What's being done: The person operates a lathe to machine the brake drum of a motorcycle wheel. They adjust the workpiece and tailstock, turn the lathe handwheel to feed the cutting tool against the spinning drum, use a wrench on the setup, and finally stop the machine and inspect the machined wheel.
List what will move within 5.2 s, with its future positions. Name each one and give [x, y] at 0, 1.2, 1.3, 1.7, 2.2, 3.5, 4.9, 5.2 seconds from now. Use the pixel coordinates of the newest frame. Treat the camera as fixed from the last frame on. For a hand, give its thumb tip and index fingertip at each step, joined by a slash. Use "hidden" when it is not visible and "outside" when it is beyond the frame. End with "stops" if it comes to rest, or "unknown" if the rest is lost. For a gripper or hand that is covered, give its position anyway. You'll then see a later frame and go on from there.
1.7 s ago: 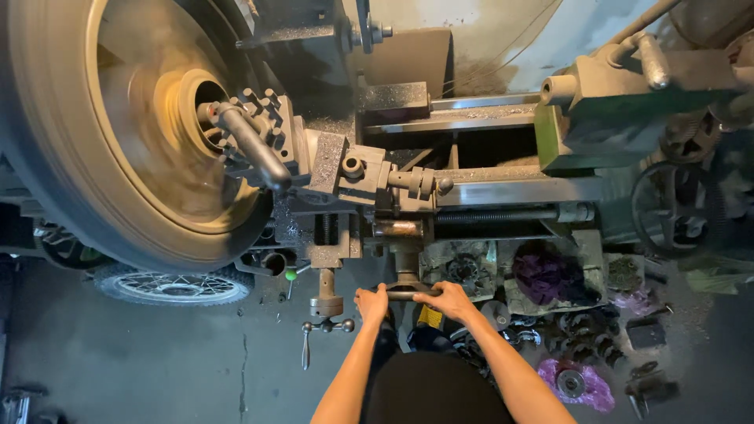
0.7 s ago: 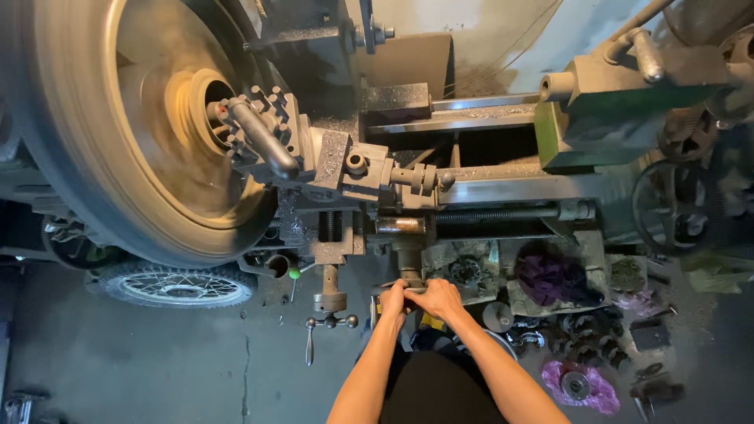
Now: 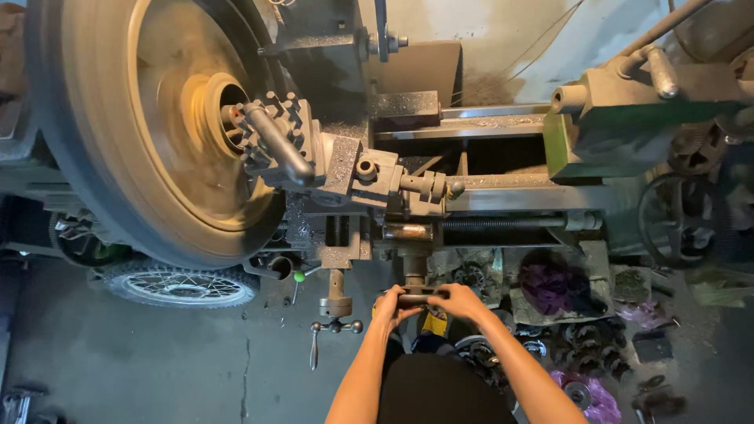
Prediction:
left hand: [402, 287]/[407, 290] [403, 285]/[412, 290] [412, 285]/[419, 290] [411, 286]/[417, 292] [405, 289]/[410, 293] [418, 286]/[421, 292] [371, 320]/[314, 313] [359, 345]/[324, 342]
right hand: [428, 300]/[438, 291] [426, 299]/[442, 303] [423, 299]/[441, 301] [413, 301]/[433, 299] [427, 304]/[438, 290] [422, 302]/[442, 302] stops

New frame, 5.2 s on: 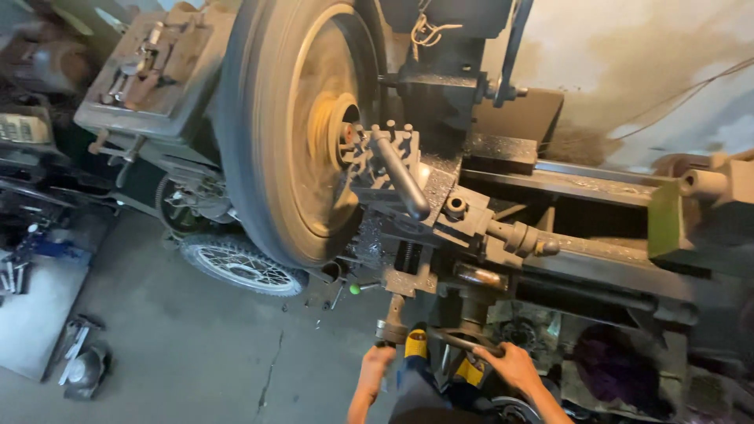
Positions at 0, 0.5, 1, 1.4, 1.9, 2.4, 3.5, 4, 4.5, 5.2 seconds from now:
left hand: [403, 381]/[369, 369] [407, 377]/[364, 351] [382, 378]/[388, 357] [380, 377]/[384, 370] [375, 365]/[380, 359] [370, 372]/[376, 360] [370, 360]/[374, 352] [444, 348]/[447, 360] [445, 348]/[433, 343] [409, 358]/[378, 348]
right hand: [477, 350]/[499, 355] [479, 352]/[499, 353] [482, 350]/[500, 354] [479, 350]/[500, 353] [469, 348]/[492, 352] [465, 346]/[491, 353] [456, 346]/[488, 363] [454, 344]/[484, 353] [455, 343]/[484, 354] [473, 353]/[485, 353]

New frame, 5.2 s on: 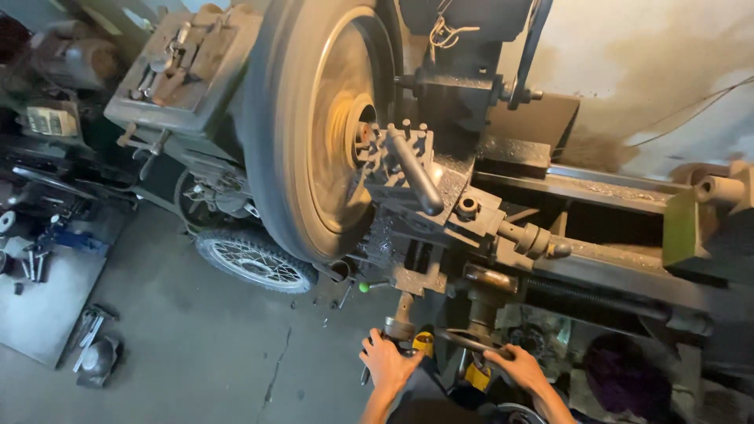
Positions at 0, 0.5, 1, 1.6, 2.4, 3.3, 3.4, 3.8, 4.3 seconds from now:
left hand: [421, 354]/[390, 344] [417, 356]/[399, 339] [414, 358]/[397, 339] [417, 357]/[398, 341] [420, 357]/[403, 341] [408, 351]/[383, 328] [402, 349]/[380, 337] [406, 365]/[405, 363] [412, 340]/[412, 341]
right hand: [485, 355]/[497, 357] [483, 351]/[498, 355] [476, 350]/[494, 352] [469, 346]/[490, 351] [460, 341]/[479, 343] [451, 340]/[482, 351] [458, 342]/[486, 352] [511, 344]/[514, 349] [512, 350]/[516, 351]

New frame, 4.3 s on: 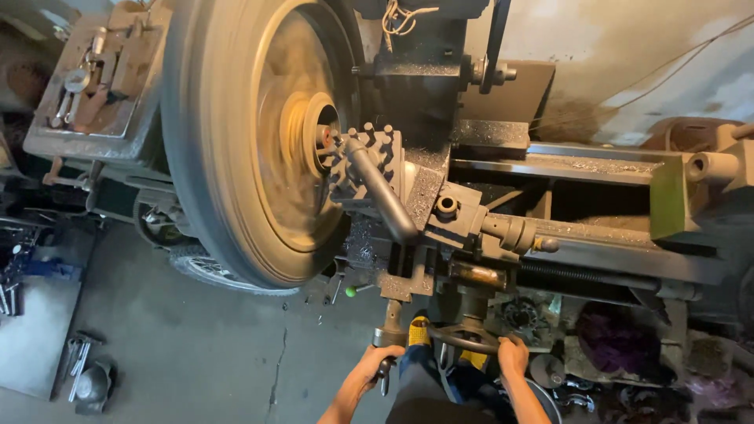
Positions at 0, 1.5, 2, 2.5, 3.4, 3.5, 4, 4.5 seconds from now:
left hand: [401, 351]/[402, 350] [395, 350]/[390, 348] [395, 351]/[388, 350] [398, 347]/[380, 341] stops
right hand: [503, 336]/[506, 334] [496, 338]/[493, 338] [495, 335]/[490, 338] [476, 352]/[487, 347] [461, 349]/[478, 347] [460, 348]/[478, 346] [456, 348]/[476, 347] [451, 345]/[474, 348]

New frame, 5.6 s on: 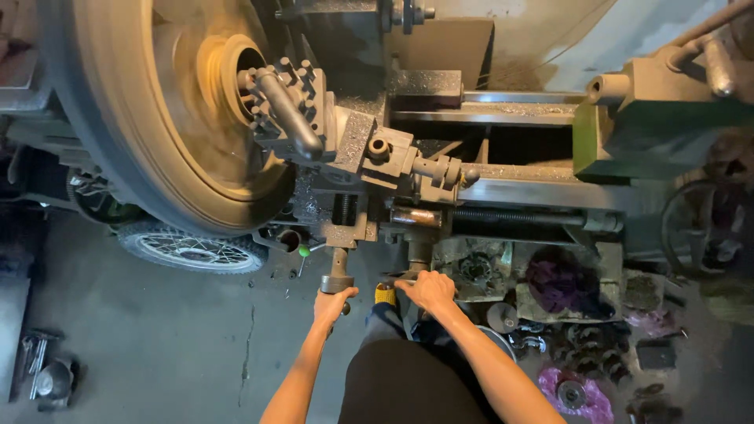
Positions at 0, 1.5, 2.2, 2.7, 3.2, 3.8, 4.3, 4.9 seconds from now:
three-ball cross-slide crank handle: [335, 302] [328, 304] [321, 296] [278, 287] [278, 287] [334, 277] [346, 285] [359, 279]
left hand: [354, 290]/[342, 290] [409, 291]/[398, 279] [345, 300]/[308, 287] [242, 297]/[248, 300] [172, 208]/[175, 209] [330, 308]/[326, 299] [352, 326]/[327, 303] [365, 322]/[344, 300]
right hand: [396, 284]/[423, 286] [450, 277]/[446, 279] unknown

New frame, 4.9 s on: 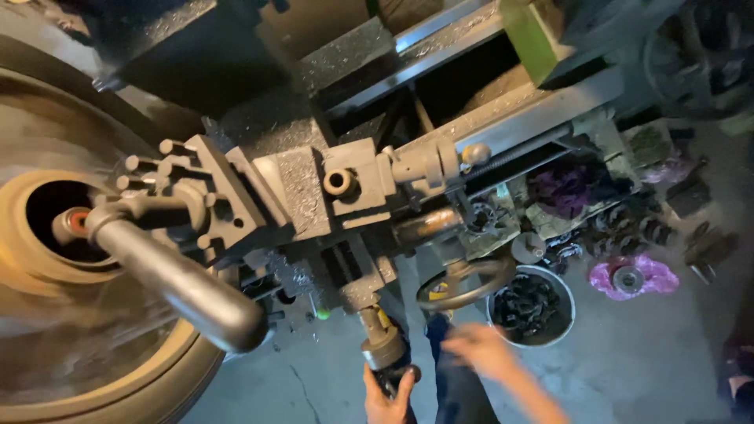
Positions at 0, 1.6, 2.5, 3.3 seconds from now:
left hand: [408, 373]/[372, 355] [365, 364]/[360, 358] outside outside

